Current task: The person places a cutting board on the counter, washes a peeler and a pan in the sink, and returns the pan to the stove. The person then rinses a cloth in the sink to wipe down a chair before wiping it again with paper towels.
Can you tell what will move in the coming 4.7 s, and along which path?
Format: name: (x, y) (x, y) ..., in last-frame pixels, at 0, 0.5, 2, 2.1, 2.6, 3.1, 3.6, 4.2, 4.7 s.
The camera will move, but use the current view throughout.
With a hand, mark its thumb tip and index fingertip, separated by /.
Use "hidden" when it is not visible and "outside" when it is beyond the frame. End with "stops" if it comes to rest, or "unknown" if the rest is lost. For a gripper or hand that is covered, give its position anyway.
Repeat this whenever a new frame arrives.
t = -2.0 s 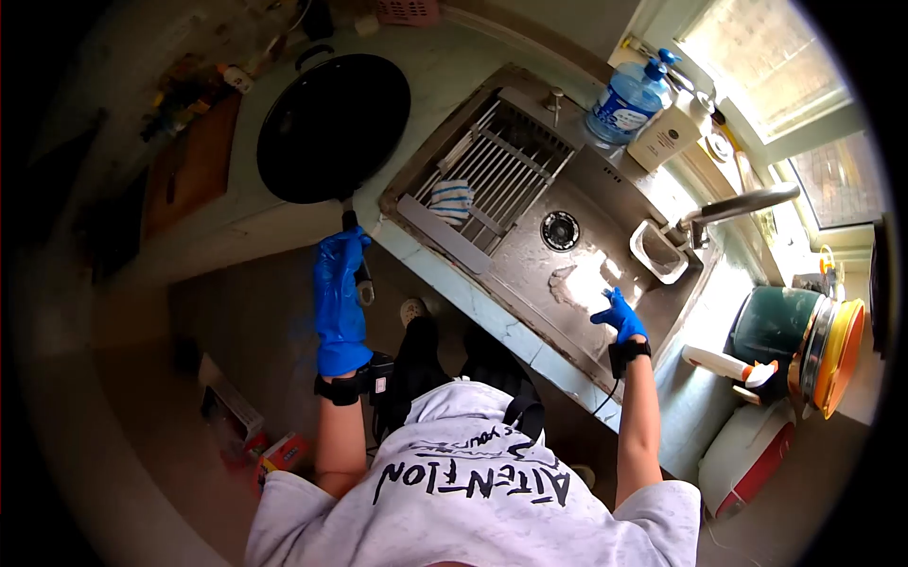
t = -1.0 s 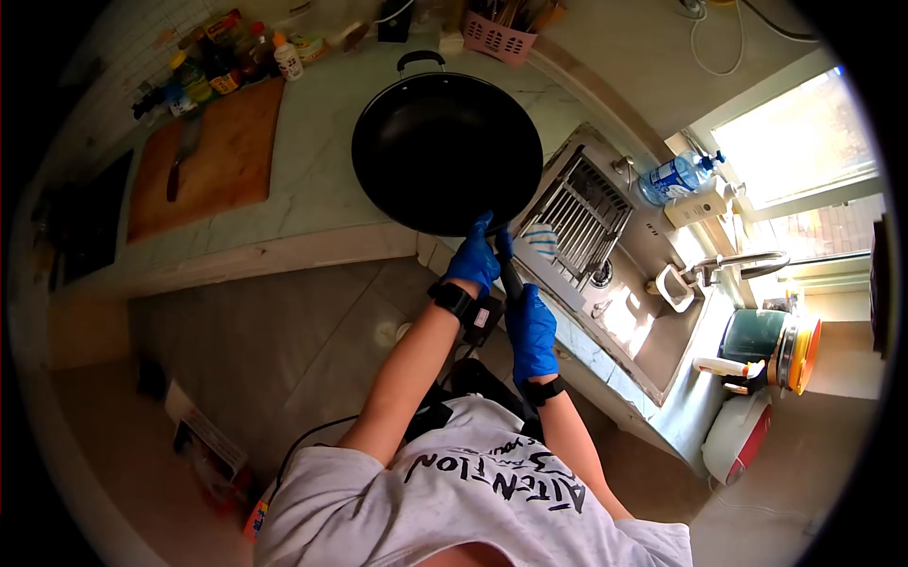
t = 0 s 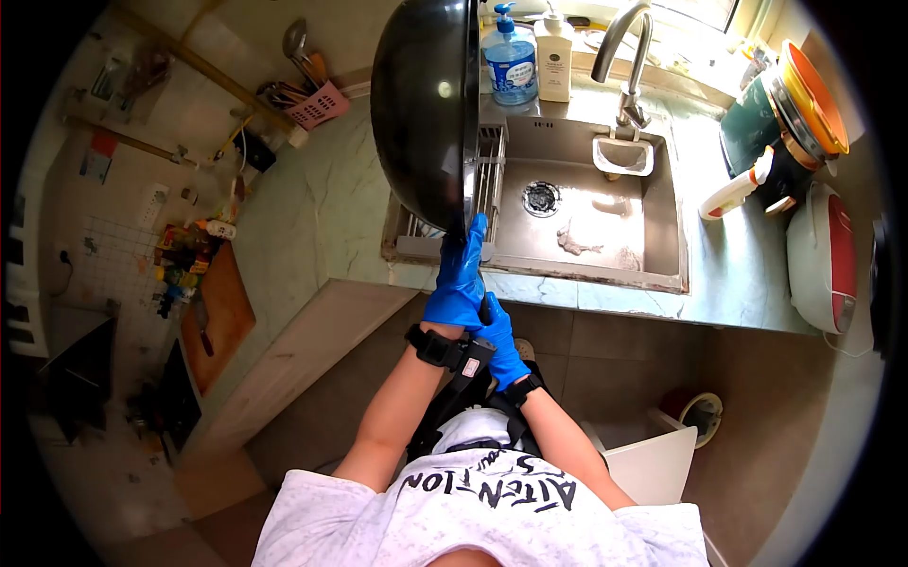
black wok with long handle: (428, 116) (345, 169) (167, 440) (165, 429) (153, 397) (155, 386) stops
left hand: (476, 221)/(471, 230) (424, 246)/(450, 250) (182, 441)/(184, 438) (179, 435)/(182, 431) (163, 418)/(166, 418) (164, 407)/(166, 409) (162, 406)/(165, 409) (161, 407)/(163, 407) (158, 419)/(162, 418)
right hand: (462, 313)/(472, 293) (469, 331)/(477, 318) (203, 453)/(201, 450) (198, 449)/(196, 445) (178, 446)/(178, 443) (173, 437)/(173, 434) (172, 436)/(173, 433) (164, 435)/(165, 431) (164, 441)/(169, 438)

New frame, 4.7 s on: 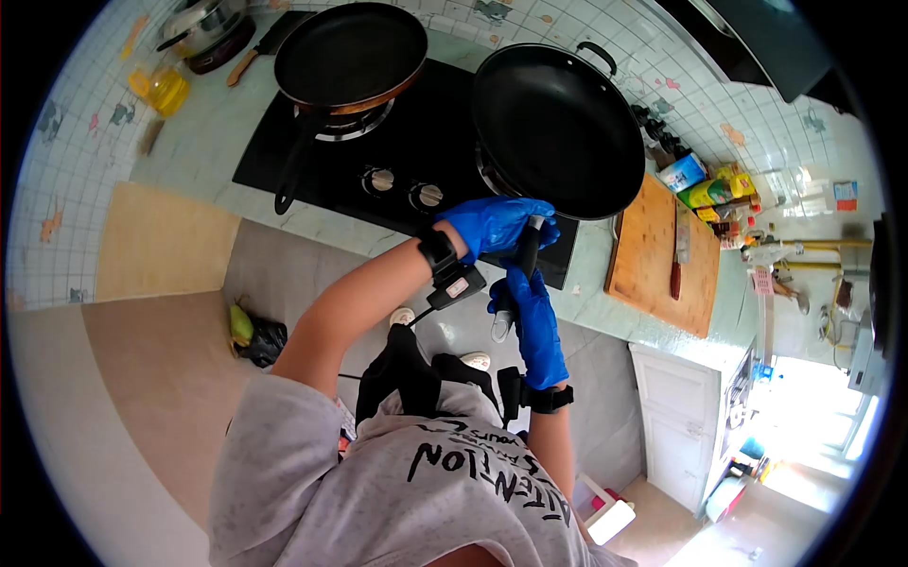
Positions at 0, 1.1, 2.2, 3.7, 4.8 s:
left hand: (545, 202)/(554, 215) (498, 261)/(511, 271) (707, 406)/(708, 401) (746, 431)/(746, 428) (743, 432)/(742, 428)
right hand: (514, 269)/(505, 264) (586, 329)/(562, 333) (663, 464)/(661, 473) (730, 430)/(737, 430) (729, 448)/(729, 446)

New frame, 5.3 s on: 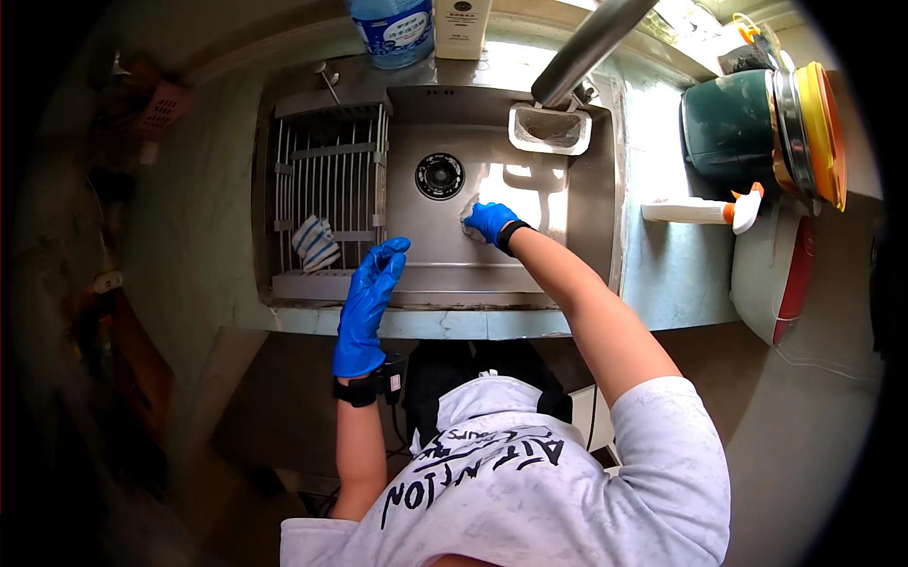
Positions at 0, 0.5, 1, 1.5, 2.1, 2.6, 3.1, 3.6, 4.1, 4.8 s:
white cleaning cloth: (472, 218) (505, 177) (499, 201) (490, 195) (482, 188) (478, 183) (478, 183) (463, 177) (275, 124) (307, 151)
steel gooseneck faucet: (589, 50) (589, 50) (589, 50) (598, 41) (593, 26) stops
left hand: (401, 256)/(404, 239) (424, 217)/(433, 209) (484, 181)/(503, 180) (485, 171)/(487, 177) (453, 174)/(479, 171) (453, 176)/(447, 161) (454, 168)/(454, 155) (451, 159)/(453, 157) (312, 202)/(315, 204) (294, 213)/(306, 215)
right hand: (479, 227)/(467, 214) (523, 183)/(524, 178) (558, 169)/(554, 157) (584, 87)/(578, 84) (589, 93)/(586, 95) (496, 169)/(482, 164) (488, 166)/(467, 158) (441, 154)/(428, 143) (268, 133)/(264, 125) (281, 134)/(293, 133)

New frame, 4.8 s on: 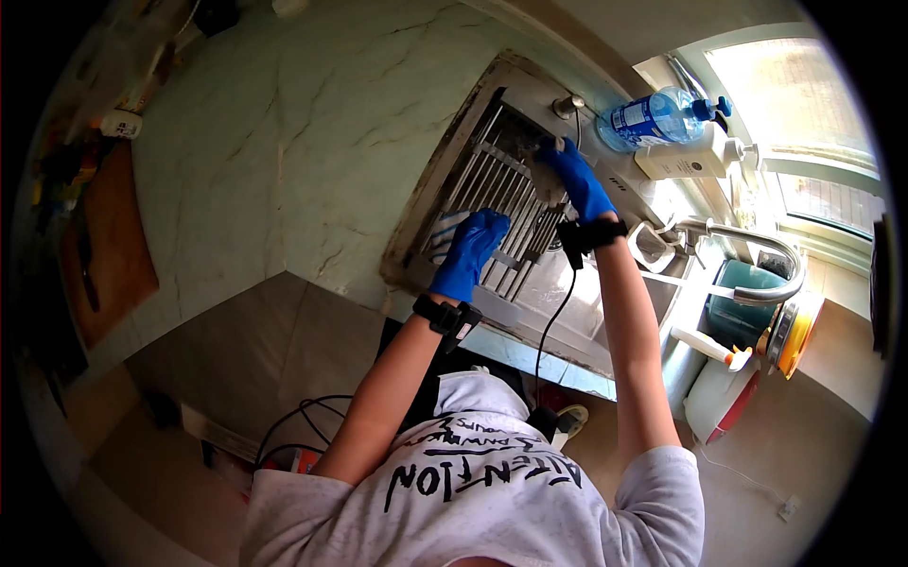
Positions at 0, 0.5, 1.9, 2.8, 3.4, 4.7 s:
white cleaning cloth: (546, 173) (631, 277) (515, 116) (629, 272) (507, 165) (640, 269)
left hand: (506, 220)/(507, 225) (570, 253)/(573, 255) (479, 217)/(484, 223) (467, 189)/(476, 189) (429, 192)/(442, 188) (643, 275)/(637, 247)
right hand: (546, 144)/(542, 146) (619, 274)/(630, 262) (503, 92)/(511, 101) (646, 264)/(636, 254) (506, 153)/(496, 145) (657, 279)/(652, 265)

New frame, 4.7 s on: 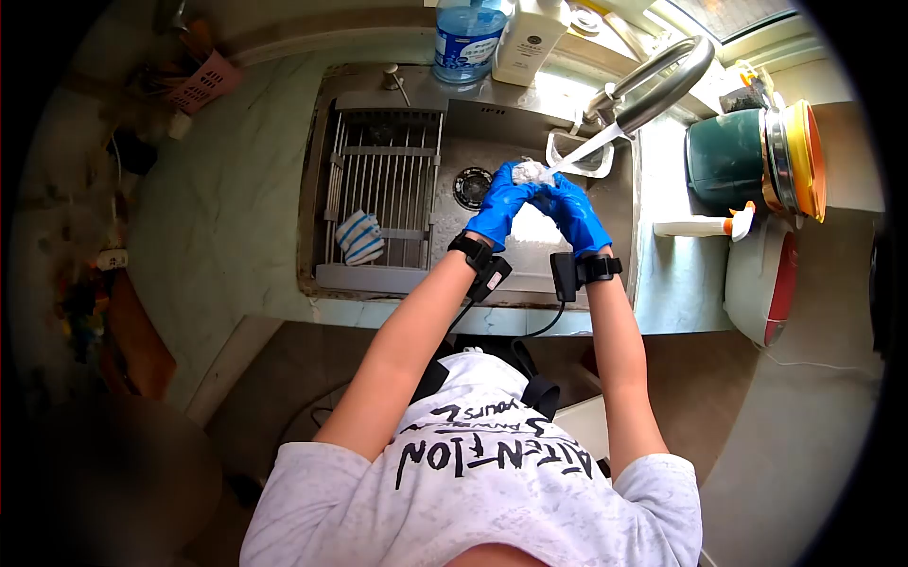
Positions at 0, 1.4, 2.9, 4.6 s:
white cleaning cloth: (532, 174) (505, 187) (565, 198) (570, 215)
left hand: (541, 179)/(526, 156) (521, 187)/(515, 179) (514, 186)/(532, 193) (551, 187)/(546, 185)
right hand: (550, 173)/(540, 163) (574, 163)/(569, 164) (564, 174)/(553, 170) (606, 205)/(579, 191)

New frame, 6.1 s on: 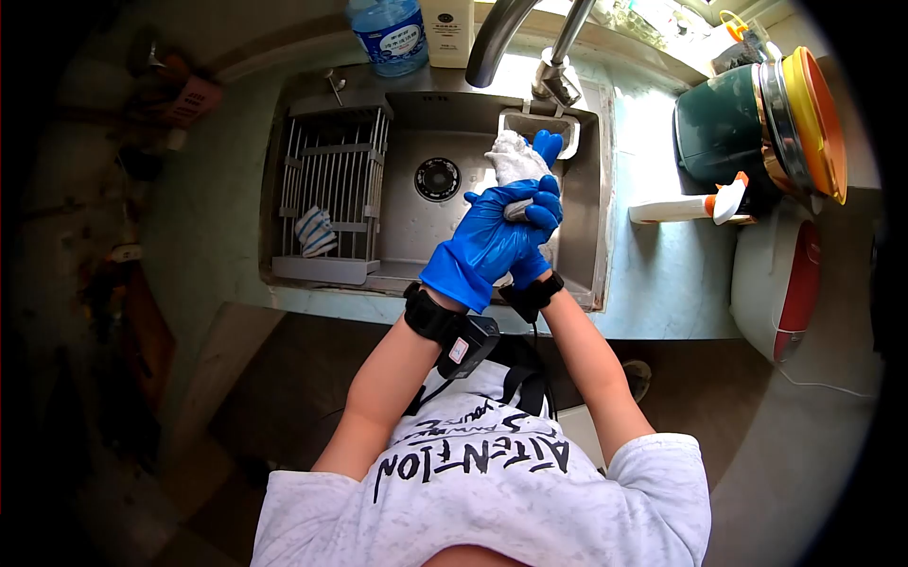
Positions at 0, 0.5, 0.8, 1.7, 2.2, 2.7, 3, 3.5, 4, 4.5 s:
white cleaning cloth: (516, 167) (499, 208) (490, 215) (477, 173) (481, 220) (479, 211) (493, 197) (491, 197) (443, 246) (445, 221)
left hand: (520, 179)/(534, 172) (505, 228)/(514, 221) (518, 224)/(517, 218) (471, 158)/(465, 149) (484, 238)/(471, 247) (476, 207)/(471, 198) (486, 183)/(483, 175) (478, 178)/(477, 172) (450, 231)/(444, 223) (438, 227)/(445, 216)
right hand: (499, 199)/(518, 159) (505, 179)/(461, 156) (490, 179)/(472, 158) (473, 189)/(478, 188) (476, 216)/(457, 170) (486, 217)/(492, 217) (489, 219)/(505, 223) (490, 217)/(493, 197) (502, 225)/(504, 228) (485, 224)/(484, 208)

